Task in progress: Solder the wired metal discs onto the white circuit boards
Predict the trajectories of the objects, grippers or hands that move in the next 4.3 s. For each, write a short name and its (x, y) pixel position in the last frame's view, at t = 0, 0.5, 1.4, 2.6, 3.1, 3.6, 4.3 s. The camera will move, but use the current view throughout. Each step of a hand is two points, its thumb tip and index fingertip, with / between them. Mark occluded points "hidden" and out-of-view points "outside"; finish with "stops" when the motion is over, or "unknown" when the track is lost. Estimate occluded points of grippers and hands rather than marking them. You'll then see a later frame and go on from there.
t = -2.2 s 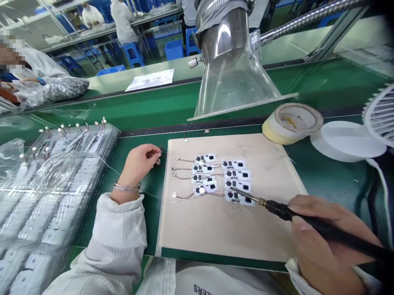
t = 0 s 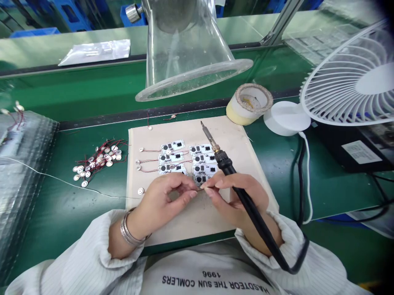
black soldering iron: (240, 191) (234, 198) (230, 193) (240, 192) (238, 190) stops
metal disc with red and black wires: (198, 190) (196, 192) (192, 184) (191, 181) (191, 181) (198, 182) (198, 180)
left hand: (194, 191)/(194, 194) (196, 192)/(194, 198) (190, 186)/(189, 189) (186, 183)/(189, 184) (183, 180)/(190, 181) (189, 190)/(199, 190) (195, 183)/(194, 183)
right hand: (209, 189)/(215, 189) (205, 194)/(210, 197) (197, 185)/(201, 183) (210, 178)/(212, 179) (209, 180)/(210, 179) (208, 181)/(211, 180) (205, 182)/(209, 181)

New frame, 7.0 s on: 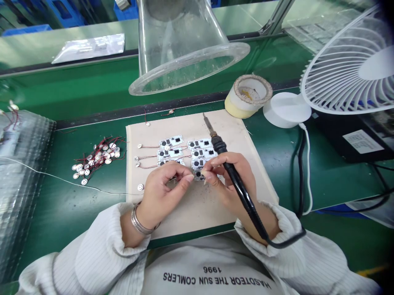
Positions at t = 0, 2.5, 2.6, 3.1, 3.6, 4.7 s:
black soldering iron: (235, 179) (254, 178) (251, 178) (246, 178) (244, 178) (241, 178)
left hand: (191, 176)/(190, 181) (188, 163)/(189, 167) stops
right hand: (205, 174)/(211, 169) (237, 175)/(237, 174) (235, 175)/(233, 173) (228, 176)/(225, 172) (226, 175)/(223, 171) (225, 175)/(223, 171)

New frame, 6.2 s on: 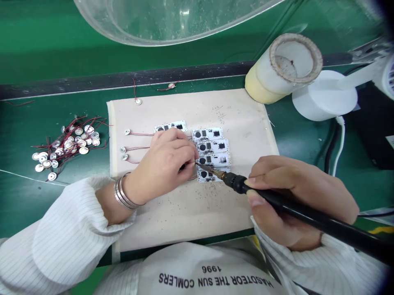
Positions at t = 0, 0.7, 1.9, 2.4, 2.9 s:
black soldering iron: (286, 205) (291, 203) (286, 204) (295, 203) (336, 192)
right hand: (253, 189)/(256, 191) (255, 188)/(260, 189) (250, 188)/(253, 188) (260, 186)/(267, 189) (300, 181)/(303, 181)

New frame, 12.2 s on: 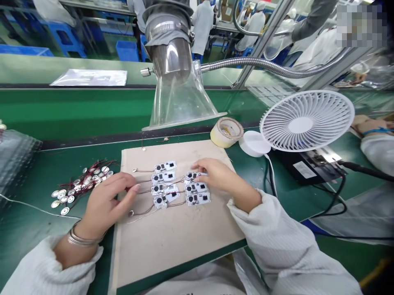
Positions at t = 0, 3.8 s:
white circuit board panel: (196, 188) outside
thin silver solder wire: (40, 210) (87, 278)
left hand: (137, 185)/(136, 191) outside
right hand: (195, 177)/(192, 170) (177, 208)/(177, 205)

